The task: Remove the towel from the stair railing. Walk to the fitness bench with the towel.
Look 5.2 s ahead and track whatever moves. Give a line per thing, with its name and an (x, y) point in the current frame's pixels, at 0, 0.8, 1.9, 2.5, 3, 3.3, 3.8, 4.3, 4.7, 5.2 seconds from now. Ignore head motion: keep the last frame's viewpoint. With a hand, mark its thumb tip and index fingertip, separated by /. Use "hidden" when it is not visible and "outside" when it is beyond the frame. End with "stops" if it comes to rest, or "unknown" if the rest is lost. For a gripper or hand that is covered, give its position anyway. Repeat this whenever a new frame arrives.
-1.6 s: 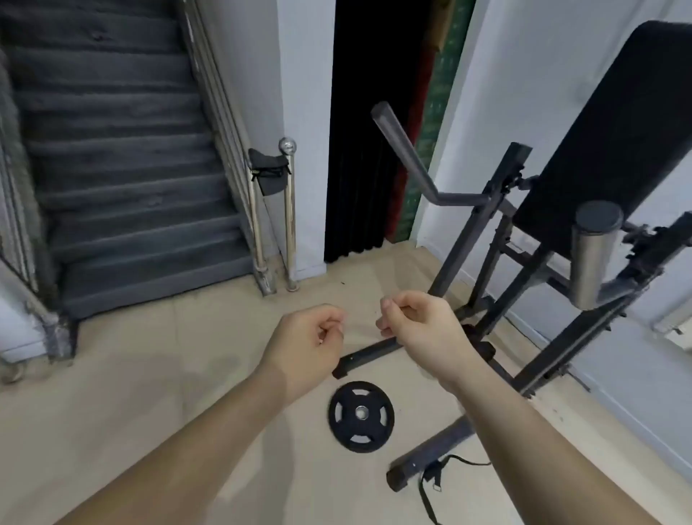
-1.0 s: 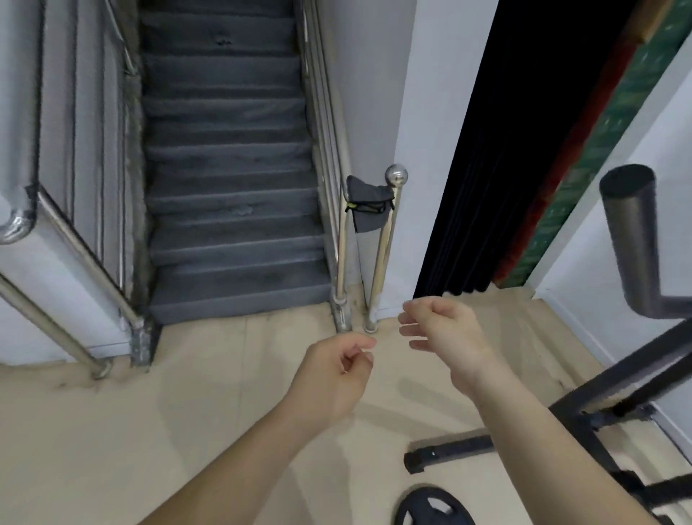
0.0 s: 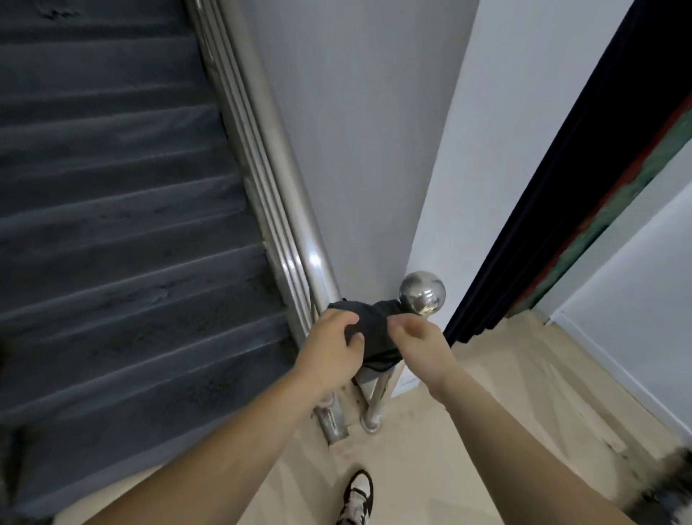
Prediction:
dark gray towel: (371, 329) (403, 336) hidden hidden hidden hidden hidden hidden hidden hidden
left hand: (360, 332)/(357, 315) (413, 274)/(404, 283) unknown
right hand: (392, 321)/(385, 325) (423, 275)/(398, 283) unknown

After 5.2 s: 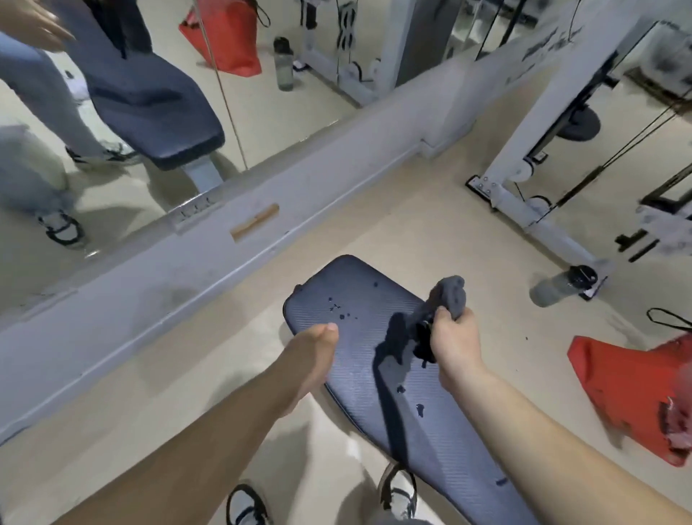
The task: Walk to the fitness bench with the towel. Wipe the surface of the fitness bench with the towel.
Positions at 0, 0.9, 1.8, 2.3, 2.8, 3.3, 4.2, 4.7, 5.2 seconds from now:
dark gray towel: (442, 311) (363, 317) (330, 281) (323, 328) (329, 342) (341, 367) (413, 328) (375, 335) (389, 377)
left hand: (332, 325)/(338, 347) (318, 351)/(318, 337) (301, 348)/(294, 329) (288, 350)/(296, 330) (302, 366)/(311, 337) (366, 403)/(355, 365) (409, 346)/(415, 326) (386, 355)/(384, 330) (403, 399)/(401, 369)
right hand: (442, 314)/(436, 309) (362, 340)/(359, 324) (318, 295)/(322, 271) (330, 349)/(324, 319) (325, 361)/(322, 334) (420, 380)/(416, 372) (455, 374)/(452, 356) (442, 377)/(436, 368) (448, 399)/(442, 393)

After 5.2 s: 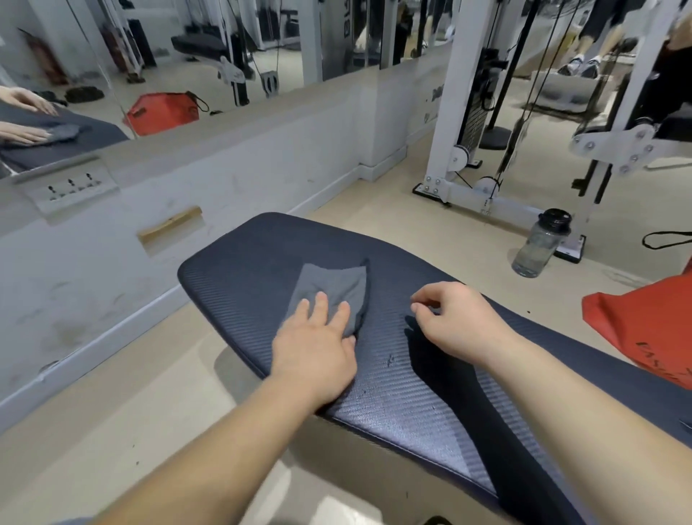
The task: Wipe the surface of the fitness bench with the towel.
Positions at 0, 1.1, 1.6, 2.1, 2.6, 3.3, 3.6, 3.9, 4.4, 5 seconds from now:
dark gray towel: (327, 305) (365, 289) (373, 301) (357, 349) (403, 310) (478, 314) (453, 303) (483, 327) (499, 325) (584, 413)
left hand: (353, 331)/(344, 296) (270, 329)/(294, 297) (277, 329)/(297, 289) (398, 394)/(384, 334) (440, 340)/(424, 298) (507, 349)/(499, 309) (481, 328)/(467, 295) (499, 358)/(489, 318) (535, 353)/(516, 315) (596, 472)/(591, 415)
right hand: (417, 305)/(409, 306) (342, 307)/(349, 276) (358, 328)/(361, 290) (454, 390)/(456, 355) (495, 348)/(489, 347) (590, 360)/(571, 353) (612, 362)/(586, 348) (653, 394)/(606, 366) (661, 408)/(612, 378) (662, 386)/(627, 369)

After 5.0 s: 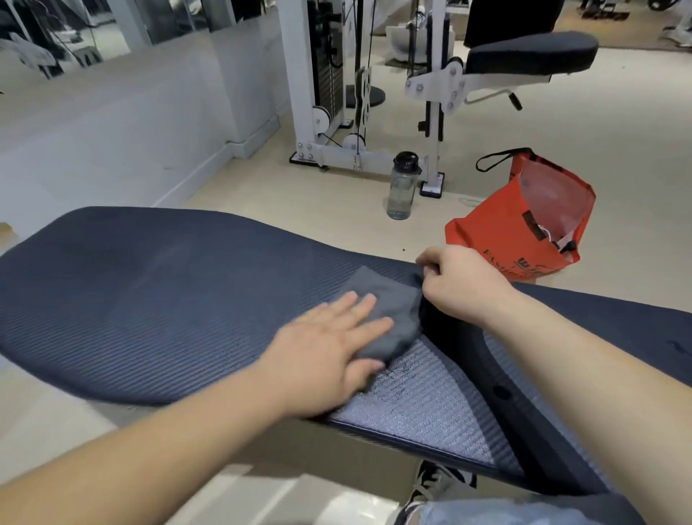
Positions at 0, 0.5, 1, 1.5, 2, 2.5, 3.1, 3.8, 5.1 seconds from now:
dark gray towel: (373, 316) (275, 315) (221, 328) (240, 320) (241, 332) (299, 351) (323, 346) (359, 339) (501, 344)
left hand: (379, 361)/(385, 316) (277, 349)/(280, 309) (250, 360)/(245, 313) (169, 322)/(204, 298) (166, 317)/(201, 295) (213, 331)/(249, 304) (276, 367)/(313, 331) (395, 390)/(383, 324) (520, 392)/(512, 334)
right hand: (432, 275)/(415, 270) (359, 289)/(351, 289) (298, 327)/(311, 327) (204, 355)/(225, 298) (207, 393)/(231, 317) (280, 405)/(295, 336) (313, 400)/(308, 332) (541, 322)/(520, 299) (568, 318)/(542, 306)

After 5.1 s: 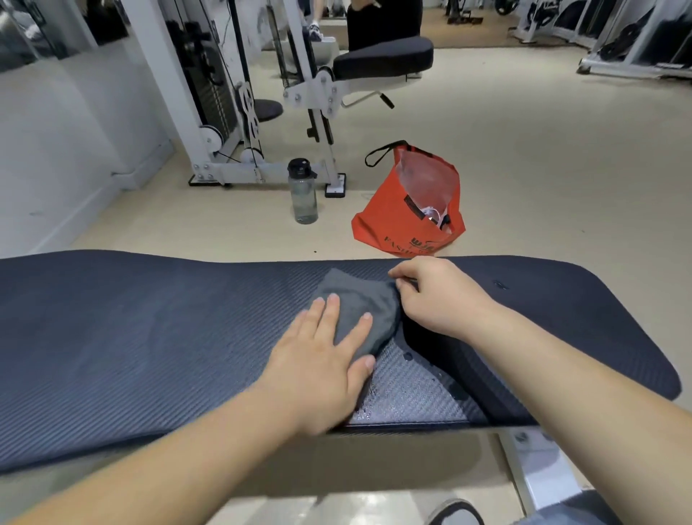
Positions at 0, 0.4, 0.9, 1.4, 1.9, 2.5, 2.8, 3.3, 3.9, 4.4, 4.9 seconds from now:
dark gray towel: (351, 315) (355, 341) (385, 328) (419, 318) (449, 320) (457, 341) (465, 313) (530, 294) (591, 338) (616, 347) (634, 349)
left hand: (368, 352)/(362, 304) (394, 383)/(376, 327) (423, 361)/(397, 309) (442, 348)/(423, 299) (479, 347)/(456, 302) (359, 335)/(384, 321) (381, 327)/(397, 316) (409, 316)/(430, 302) (449, 332)/(477, 305) (452, 349)/(477, 326) (445, 349)/(467, 330)
right hand: (403, 279)/(388, 274) (406, 283)/(393, 278) (505, 292)/(494, 276) (573, 319)/(549, 310) (562, 311)/(545, 310) (424, 358)/(430, 306) (425, 333)/(443, 289) (486, 297)/(509, 267) (541, 342)/(566, 309) (582, 348)/(609, 319) (586, 341)/(609, 312)

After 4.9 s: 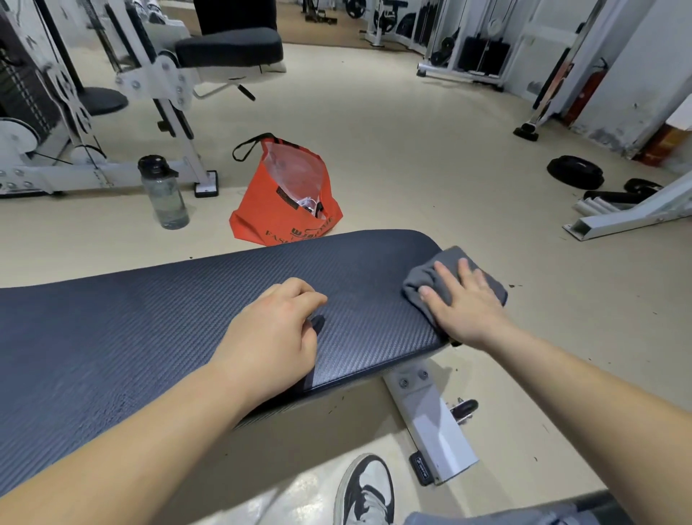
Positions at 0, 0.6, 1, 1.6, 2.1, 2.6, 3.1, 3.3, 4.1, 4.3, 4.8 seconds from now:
dark gray towel: (452, 288) (381, 313) (434, 291) (372, 302) (382, 312) (404, 267) (415, 261) (437, 298) (394, 276) (381, 281) (342, 270)
left hand: (305, 321)/(325, 300) (294, 313)/(315, 292) (302, 323)/(323, 300) (340, 294)/(344, 272) (396, 326)/(392, 286) (429, 272)/(415, 241) (444, 276)/(429, 246) (446, 308)/(450, 276) (417, 288)/(409, 255) (381, 296)/(382, 261) (346, 281)/(342, 252)
right hand: (421, 289)/(436, 263) (391, 377)/(355, 299) (405, 327)/(401, 278) (392, 253)/(367, 271) (459, 272)/(457, 272) (481, 257)/(483, 283) (492, 248)/(477, 275) (492, 249)/(483, 276) (445, 245)/(438, 260) (434, 245)/(427, 256) (399, 259)/(395, 262)

